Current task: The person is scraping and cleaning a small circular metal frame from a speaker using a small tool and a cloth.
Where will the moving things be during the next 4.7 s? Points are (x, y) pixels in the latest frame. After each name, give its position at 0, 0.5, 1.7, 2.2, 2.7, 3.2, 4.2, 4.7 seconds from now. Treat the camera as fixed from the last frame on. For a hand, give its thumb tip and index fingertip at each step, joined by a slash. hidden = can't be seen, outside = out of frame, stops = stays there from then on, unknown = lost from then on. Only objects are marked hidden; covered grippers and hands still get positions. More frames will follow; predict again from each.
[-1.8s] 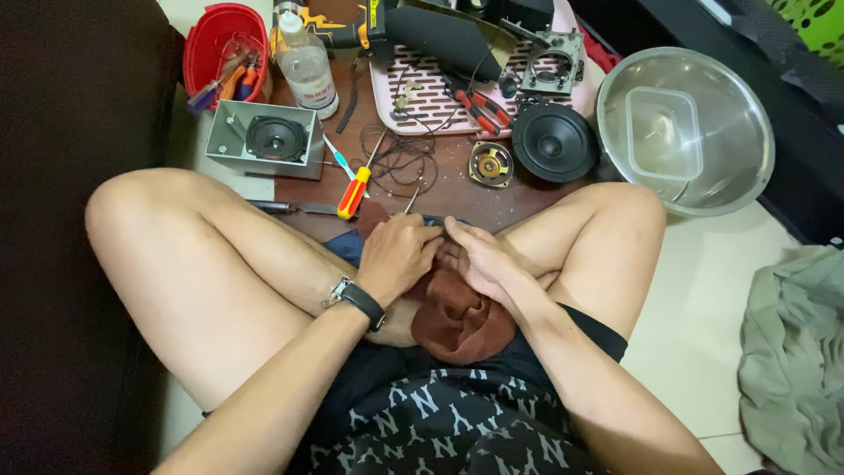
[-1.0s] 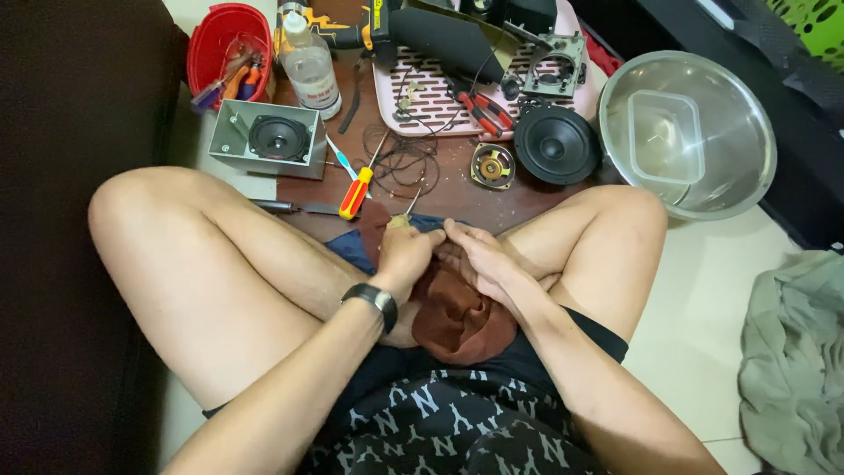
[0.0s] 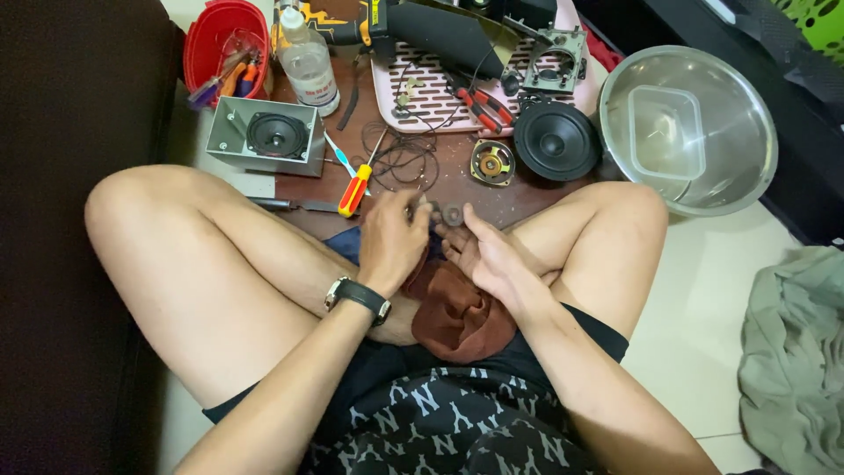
small metal ring frame: (452, 215) (445, 223) (450, 197) (457, 200) (464, 202) stops
white and teal toothbrush: (343, 160) (343, 160) (342, 160) (329, 124) (335, 143) (519, 148) (680, 159) (678, 153)
left hand: (426, 210)/(421, 197) (429, 222)/(428, 216) (382, 180)/(363, 169) (367, 167)/(350, 160) (373, 180)/(362, 177) (494, 187)/(492, 172) (679, 206)/(668, 192) (680, 202)/(664, 198)
right hand: (466, 204)/(452, 215) (447, 216)/(445, 215) (460, 197)/(461, 187) (546, 171)/(472, 171) (489, 180)/(468, 198) (494, 171)/(484, 169) (670, 177)/(658, 184) (675, 169)/(660, 175)

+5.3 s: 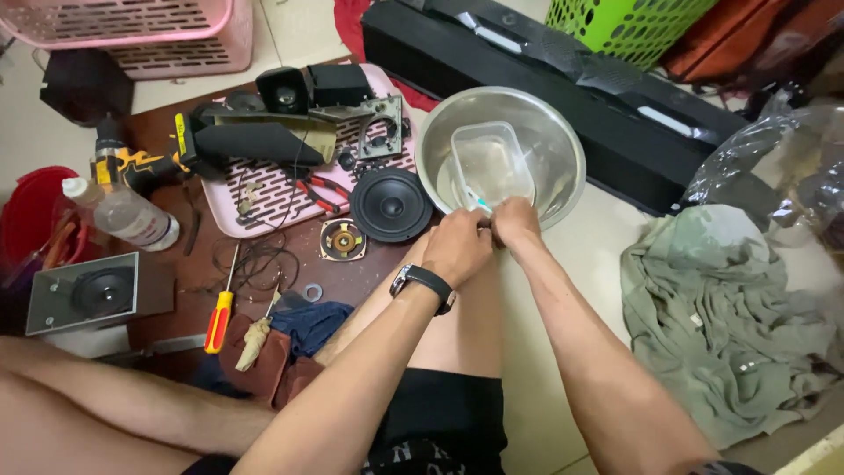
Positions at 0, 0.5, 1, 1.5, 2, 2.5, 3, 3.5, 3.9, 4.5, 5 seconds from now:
small metal ring frame: (314, 292) (314, 292) (314, 292) (314, 292) (314, 292) (314, 292) (314, 292) (305, 300) (290, 311) (295, 305) (301, 300)
white and teal toothbrush: (483, 205) (488, 200) (475, 180) (460, 182) (438, 204) (429, 224) (261, 290) (196, 317) (252, 307) (239, 269) (239, 321)
small screwdriver with beige wrapped handle: (257, 338) (257, 338) (257, 338) (257, 338) (257, 338) (257, 338) (257, 338) (257, 338) (252, 324) (241, 291) (203, 317)
left hand: (488, 232)/(488, 227) (493, 235)/(493, 230) (469, 197)/(469, 201) (439, 194)/(438, 200) (424, 223)/(420, 232) (412, 234)/(408, 246) (246, 314)/(265, 298) (188, 339)/(196, 333) (257, 331)/(244, 334) (241, 298)/(234, 284) (226, 343)/(242, 315)
right hand: (508, 200)/(507, 206) (508, 208)/(506, 217) (482, 205)/(484, 202) (479, 214)/(483, 211) (473, 216)/(477, 215) (464, 221)/(472, 225) (346, 302)/(340, 276) (306, 303)/(322, 287) (292, 316)/(302, 304) (305, 287)/(311, 289) (321, 283)/(313, 284)

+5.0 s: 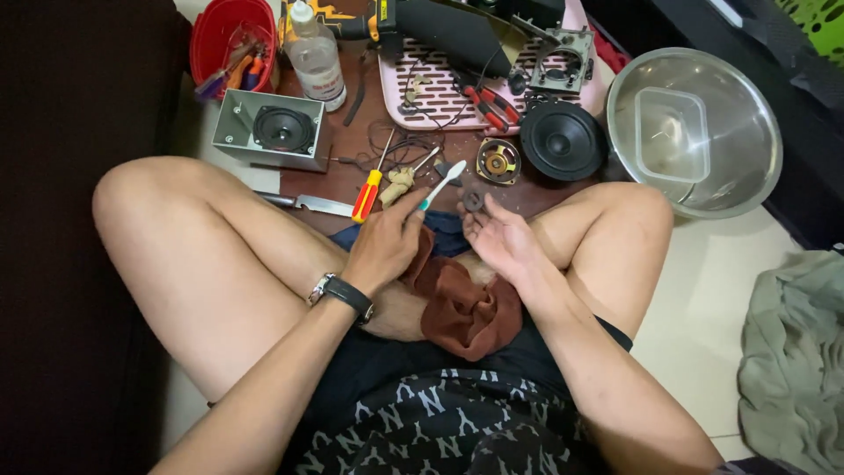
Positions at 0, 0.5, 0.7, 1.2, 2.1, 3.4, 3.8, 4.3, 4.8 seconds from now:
small metal ring frame: (473, 201) (468, 198) (468, 198) (466, 197) (469, 197) (455, 206) stops
white and teal toothbrush: (430, 198) (435, 214) (436, 214) (430, 212) (440, 215) (422, 221) stops
left hand: (417, 213)/(429, 194) (425, 226)/(438, 206) (424, 226)/(437, 205) (419, 225)/(432, 205) (426, 228)/(437, 215) (420, 227)/(413, 227) (419, 227)/(415, 227) (415, 220)/(406, 243) (422, 231)/(408, 247)
right hand: (486, 192)/(474, 192) (479, 198)/(474, 189) (482, 198)/(477, 190) (480, 196)/(474, 188) (484, 187)/(468, 192) (463, 193)/(459, 200) stops

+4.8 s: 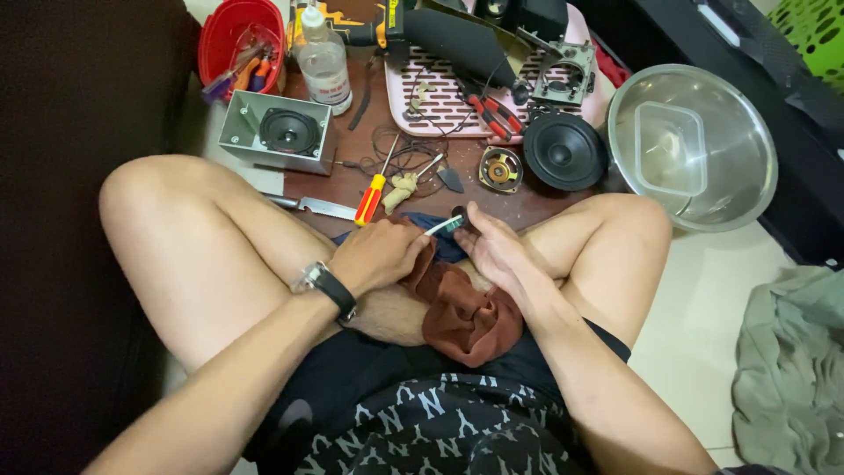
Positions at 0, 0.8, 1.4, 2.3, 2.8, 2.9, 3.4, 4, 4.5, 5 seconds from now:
white and teal toothbrush: (427, 234) (426, 238) (434, 231) (442, 233) (442, 225) (436, 224) (439, 226) (428, 209) (441, 228) (429, 218)
left hand: (426, 237)/(411, 253) (424, 249)/(421, 247) (427, 236)/(446, 225) (432, 240)/(449, 227) (433, 231)/(450, 220) (429, 230)/(444, 220) (428, 232)/(447, 216) (423, 218)/(432, 202) (428, 239)/(445, 226) (421, 228)/(432, 219)

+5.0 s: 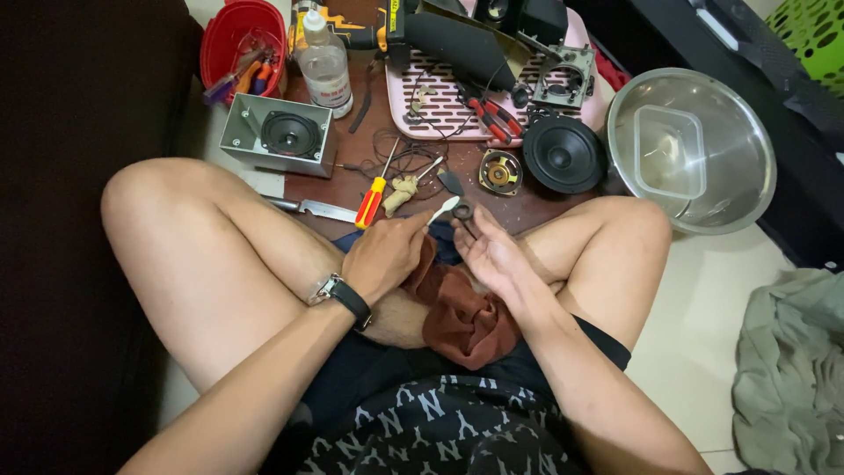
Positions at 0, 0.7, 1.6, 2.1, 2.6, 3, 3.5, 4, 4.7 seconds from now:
small metal ring frame: (463, 210) (465, 215) (466, 215) (472, 216) (469, 213) (468, 217) (458, 219) (451, 230) (459, 228)
white and teal toothbrush: (430, 220) (436, 225) (449, 234) (449, 232) (445, 231) (387, 167) (368, 178) stops
left hand: (422, 230)/(433, 221) (428, 233)/(442, 226) (438, 242)/(456, 228) (436, 241)/(455, 226) (437, 238)/(451, 228) (392, 183)/(392, 158) (434, 225)/(427, 224) (443, 229)/(445, 213) (447, 218)/(445, 219)
right hand: (473, 211)/(472, 207) (481, 203)/(463, 212) (484, 203)/(469, 211) (487, 202)/(467, 210) (487, 200)/(468, 208) (482, 205)/(469, 210) (465, 215)/(458, 212) (441, 232)/(435, 225) (466, 222)/(457, 216)

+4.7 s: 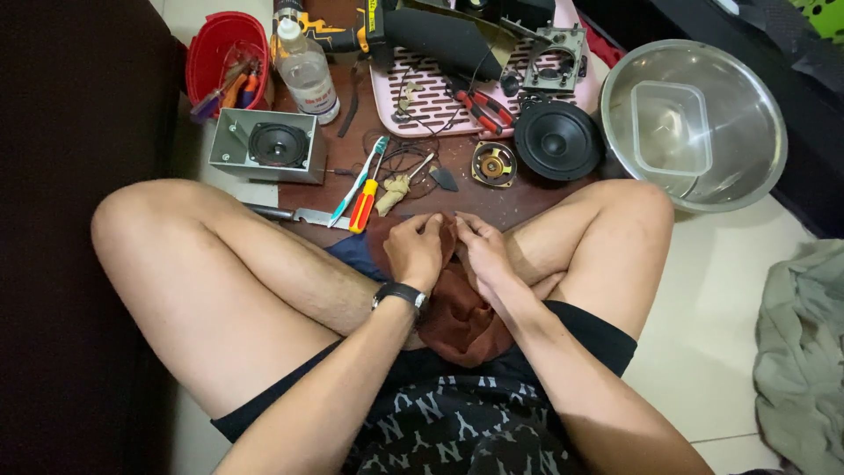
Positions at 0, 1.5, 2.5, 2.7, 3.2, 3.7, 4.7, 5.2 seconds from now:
small metal ring frame: (452, 224) (447, 220) (438, 207) (436, 213) (449, 220) (436, 227) (431, 227) (442, 221)
brown cloth: (455, 298) (462, 301) (457, 301) (453, 301) (455, 298) (455, 307) (451, 309) (455, 315)
left hand: (437, 216)/(437, 216) (441, 218)/(450, 217) (431, 200)/(430, 196) (432, 217)/(428, 215) (414, 210)/(416, 206) (437, 230)/(432, 223) (431, 226)/(427, 223) (440, 238)/(427, 236)
right hand: (459, 218)/(450, 213) (453, 219)/(449, 213) (442, 207)/(442, 204) (440, 212)/(444, 215) (455, 201)/(442, 209) (442, 217)/(442, 225) (436, 230)/(434, 221) (448, 224)/(446, 211)

